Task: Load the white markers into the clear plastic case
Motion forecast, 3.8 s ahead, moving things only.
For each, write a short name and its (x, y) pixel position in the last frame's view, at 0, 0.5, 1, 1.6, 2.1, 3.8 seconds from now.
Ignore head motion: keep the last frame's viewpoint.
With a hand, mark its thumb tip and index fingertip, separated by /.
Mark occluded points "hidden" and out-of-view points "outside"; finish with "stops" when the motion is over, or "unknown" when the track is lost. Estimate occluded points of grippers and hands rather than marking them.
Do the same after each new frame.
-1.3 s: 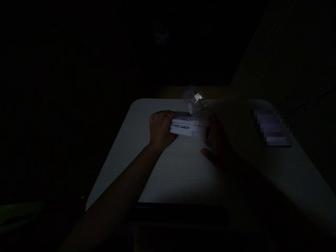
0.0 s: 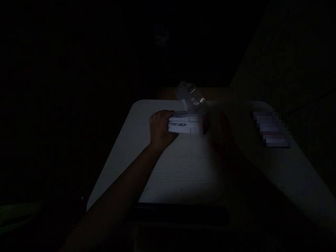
clear plastic marker case with hinged lid: (184, 122) (183, 115) (183, 113) (182, 113) (183, 116) (187, 112)
left hand: (175, 128)/(173, 113) (177, 126)/(168, 110) (184, 129)/(167, 109) (188, 135)/(176, 117) (191, 139)/(183, 121) (188, 134)/(184, 116)
right hand: (207, 141)/(222, 112) (208, 140)/(223, 111) (208, 139)/(223, 111) (208, 139)/(223, 111) (208, 139)/(220, 112) (210, 74)/(204, 79)

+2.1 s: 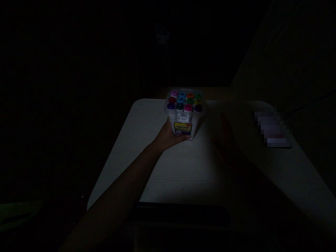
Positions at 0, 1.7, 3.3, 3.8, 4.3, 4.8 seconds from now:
clear plastic marker case with hinged lid: (184, 115) (188, 112) (192, 110) stops
right hand: (208, 139)/(221, 111) (211, 73)/(205, 78) (208, 85)/(216, 38) (207, 89)/(208, 52) (206, 88)/(206, 64) (197, 102)/(192, 83)

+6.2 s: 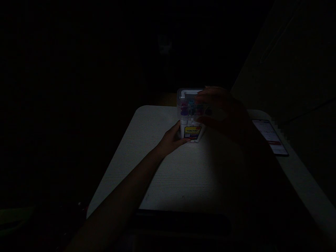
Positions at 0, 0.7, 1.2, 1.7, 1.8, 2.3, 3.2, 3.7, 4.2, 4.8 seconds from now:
right hand: (194, 122)/(189, 100) (199, 116)/(193, 101) (205, 117)/(193, 104) (202, 117)/(193, 104) (202, 117)/(193, 104) (203, 119)/(192, 106) (206, 117)/(193, 105) (199, 120)/(189, 101) (202, 121)/(191, 102) (198, 121)/(193, 98)

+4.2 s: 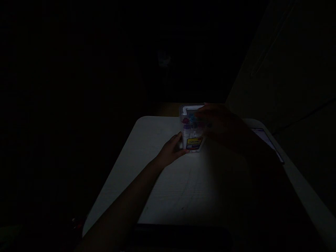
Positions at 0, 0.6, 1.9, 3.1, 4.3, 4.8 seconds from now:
right hand: (201, 132)/(191, 115) (198, 132)/(192, 111) (195, 132)/(191, 110) (198, 126)/(190, 112) (202, 123)/(192, 112) unknown

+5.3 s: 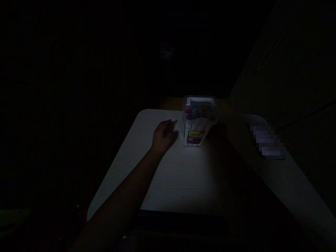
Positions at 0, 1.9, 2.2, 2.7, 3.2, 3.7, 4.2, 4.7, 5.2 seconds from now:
left hand: (174, 133)/(174, 122) (192, 143)/(188, 128) (193, 140)/(188, 128) (193, 141)/(188, 128) (193, 141)/(189, 128) (193, 141)/(188, 126) (192, 141)/(188, 126) (193, 142)/(188, 126) (193, 144)/(190, 126)

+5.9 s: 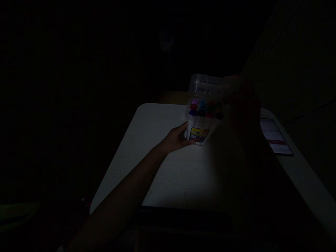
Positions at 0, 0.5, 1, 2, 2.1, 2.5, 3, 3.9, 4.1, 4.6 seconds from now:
clear plastic marker case with hinged lid: (202, 120) (202, 119) (201, 121) (201, 122) (202, 122) (201, 122) (205, 124) (196, 123) stops
left hand: (197, 144)/(195, 125) (197, 145)/(196, 126) (197, 145)/(196, 129) (198, 144)/(197, 124) (198, 144)/(197, 124) (198, 145)/(195, 126) (193, 138)/(190, 117) (187, 133)/(179, 114) stops
right hand: (228, 94)/(220, 80) (235, 86)/(220, 78) (226, 89)/(225, 71) (198, 105)/(190, 100) (197, 105)/(189, 102) (193, 106)/(186, 104) (228, 115)/(221, 104) (220, 121)/(214, 118) (220, 122)/(217, 120) (220, 122)/(216, 120)

